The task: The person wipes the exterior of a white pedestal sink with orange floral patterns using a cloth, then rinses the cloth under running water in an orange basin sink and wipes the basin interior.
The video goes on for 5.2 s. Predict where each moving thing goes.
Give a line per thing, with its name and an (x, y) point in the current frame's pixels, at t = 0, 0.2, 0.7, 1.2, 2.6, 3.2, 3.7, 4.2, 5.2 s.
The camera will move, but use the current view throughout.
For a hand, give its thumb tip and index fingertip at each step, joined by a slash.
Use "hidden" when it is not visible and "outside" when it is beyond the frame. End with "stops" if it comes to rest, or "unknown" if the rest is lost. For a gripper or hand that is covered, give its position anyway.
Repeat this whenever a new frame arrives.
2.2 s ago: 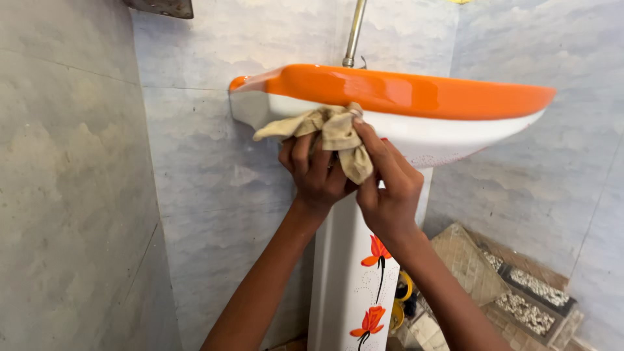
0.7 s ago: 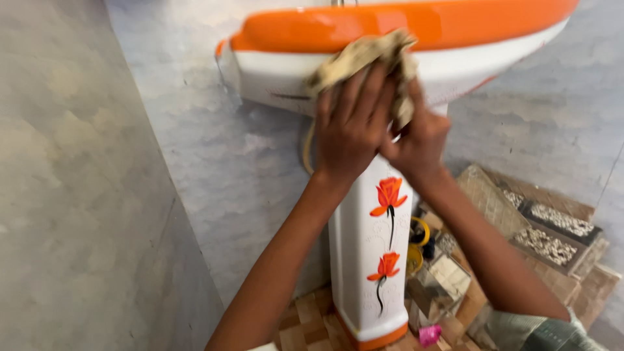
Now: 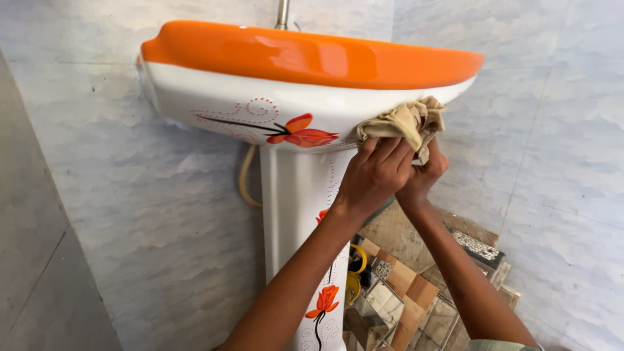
beige cloth: (406, 125) (371, 138) (326, 147) (424, 129) (315, 159) (382, 149) (282, 162) (330, 156) (338, 149)
left hand: (401, 152)/(407, 136) (374, 164)/(378, 149) (344, 164)/(341, 147) (441, 159)/(426, 141) (298, 151)/(310, 149) (387, 150)/(389, 160) (281, 168)/(296, 163) (344, 164)/(347, 160) (349, 148)/(353, 163)
right hand: (400, 139)/(415, 121) (377, 143)/(389, 139) (343, 152)/(356, 131) (415, 140)/(456, 136) (331, 177)/(329, 169) (398, 144)/(400, 147) (304, 160)/(307, 153) (349, 157)/(350, 145) (347, 150)/(365, 147)

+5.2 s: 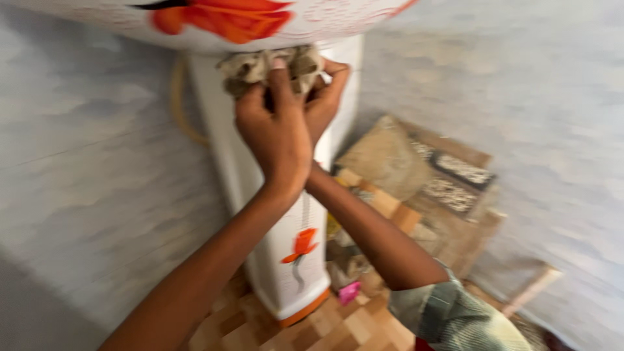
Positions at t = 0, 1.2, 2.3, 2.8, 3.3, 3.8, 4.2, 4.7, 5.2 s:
beige cloth: (269, 70) (349, 76) (339, 127) (336, 129) (318, 95) (312, 104) (333, 97) (267, 129) (285, 114)
left hand: (281, 67)/(294, 91) (350, 88)/(349, 108) (277, 107)/(257, 87) (244, 93)/(234, 91) (232, 86)/(220, 96) (213, 93)/(216, 98) (199, 94)/(212, 97) (195, 84)/(213, 111) (201, 85)/(210, 112)
right hand: (284, 72)/(310, 66) (364, 73)/(357, 82) (326, 100)/(312, 105) (328, 94)/(317, 102) (345, 65)/(345, 66) (331, 71)/(331, 73) (356, 67)/(352, 77) (234, 125)/(239, 131) (309, 73)/(306, 87)

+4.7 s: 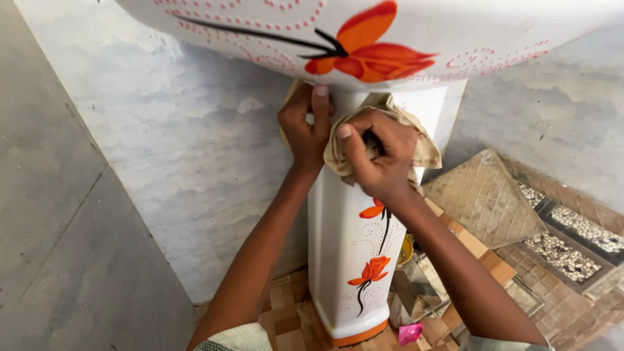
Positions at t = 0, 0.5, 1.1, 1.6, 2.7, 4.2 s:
beige cloth: (382, 137) (399, 124) (387, 127) (397, 120) (406, 119) (407, 122)
left hand: (321, 85)/(327, 112) (325, 86)/(323, 112) (326, 86)/(325, 114) (325, 88)/(321, 116) (327, 99)/(324, 126) (323, 102)/(323, 128)
right hand: (351, 128)/(352, 135) (438, 85)/(428, 100) (425, 92)/(412, 108) (445, 79)/(425, 99) (462, 76)/(438, 98) (447, 79)/(430, 106)

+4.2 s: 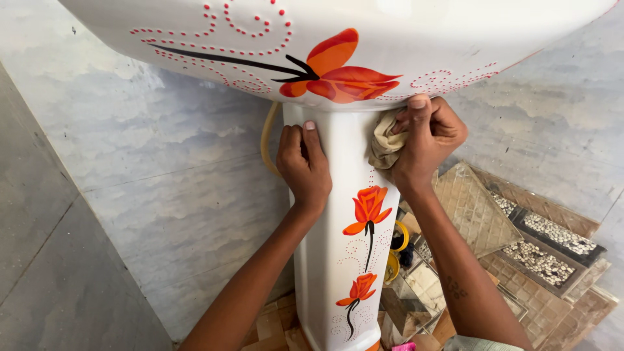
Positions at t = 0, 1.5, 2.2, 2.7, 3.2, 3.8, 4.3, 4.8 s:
beige cloth: (388, 138) (389, 147) (340, 168) (376, 161) (309, 156) (331, 173) stops
left hand: (310, 122)/(310, 147) (305, 124)/(309, 146) (329, 144)/(318, 151) (351, 188)/(322, 158) (288, 135)/(279, 131) (310, 181)/(320, 174) (269, 173)/(284, 162) (276, 152)/(277, 125)
right hand: (421, 98)/(408, 122) (416, 90)/(402, 118) (320, 153)/(318, 169) (347, 160)/(352, 169) (318, 180)/(321, 170) (343, 151)/(337, 145) (336, 150)/(340, 134) (344, 139)/(358, 136)

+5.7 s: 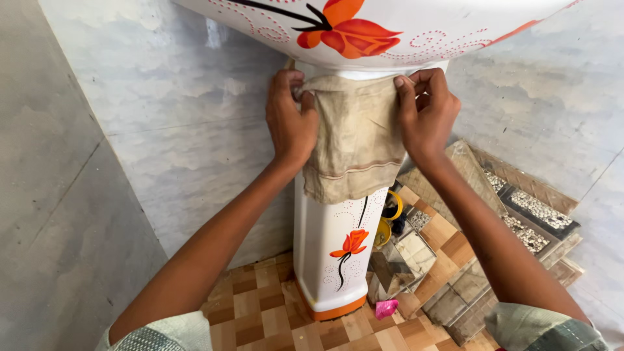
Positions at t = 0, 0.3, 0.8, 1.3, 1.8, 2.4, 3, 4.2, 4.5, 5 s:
beige cloth: (353, 137) (360, 131) (352, 140) (353, 132) (359, 136) (353, 171) (367, 135) (362, 136) (356, 223) (329, 271)
left hand: (304, 95)/(295, 76) (314, 93)/(306, 85) (359, 147)/(327, 115) (362, 133)/(323, 106) (366, 143)/(330, 110) (362, 186)/(329, 156) (381, 147)/(354, 111) (369, 154)/(353, 131) (361, 236)/(353, 220) (325, 284)/(318, 267)
right hand: (401, 76)/(411, 83) (405, 76)/(418, 82) (374, 132)/(380, 111) (371, 136)/(387, 108) (378, 138)/(406, 109) (368, 169)/(392, 137) (390, 130)/(421, 102) (381, 134)/(413, 111) (372, 221)/(388, 202) (327, 282)/(348, 267)

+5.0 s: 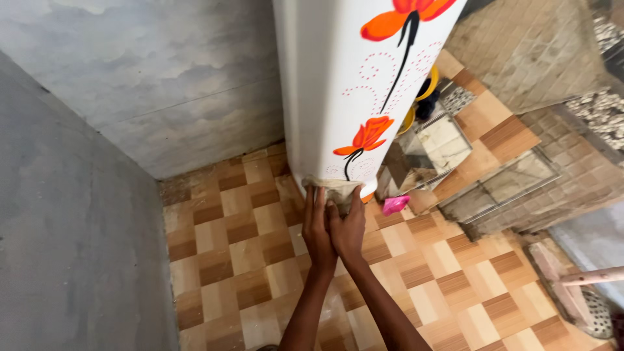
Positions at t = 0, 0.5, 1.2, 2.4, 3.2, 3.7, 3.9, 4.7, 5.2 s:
beige cloth: (333, 191) (320, 203) (389, 225) (357, 157) (298, 215) (371, 212) (409, 163) (327, 216) (320, 215)
left hand: (328, 208)/(319, 188) (308, 201)/(289, 195) (363, 216)/(355, 206) (314, 150)/(314, 144) (303, 213)/(303, 209) (339, 204)/(340, 201) (316, 204)/(319, 203) (313, 216)/(302, 201) (312, 215)/(311, 210)
right hand: (331, 204)/(357, 186) (328, 197)/(328, 186) (428, 201)/(428, 194) (396, 141)/(411, 125) (307, 218)/(314, 199) (377, 203)/(379, 194) (418, 160)/(434, 150) (335, 220)/(331, 206) (316, 222)/(323, 206)

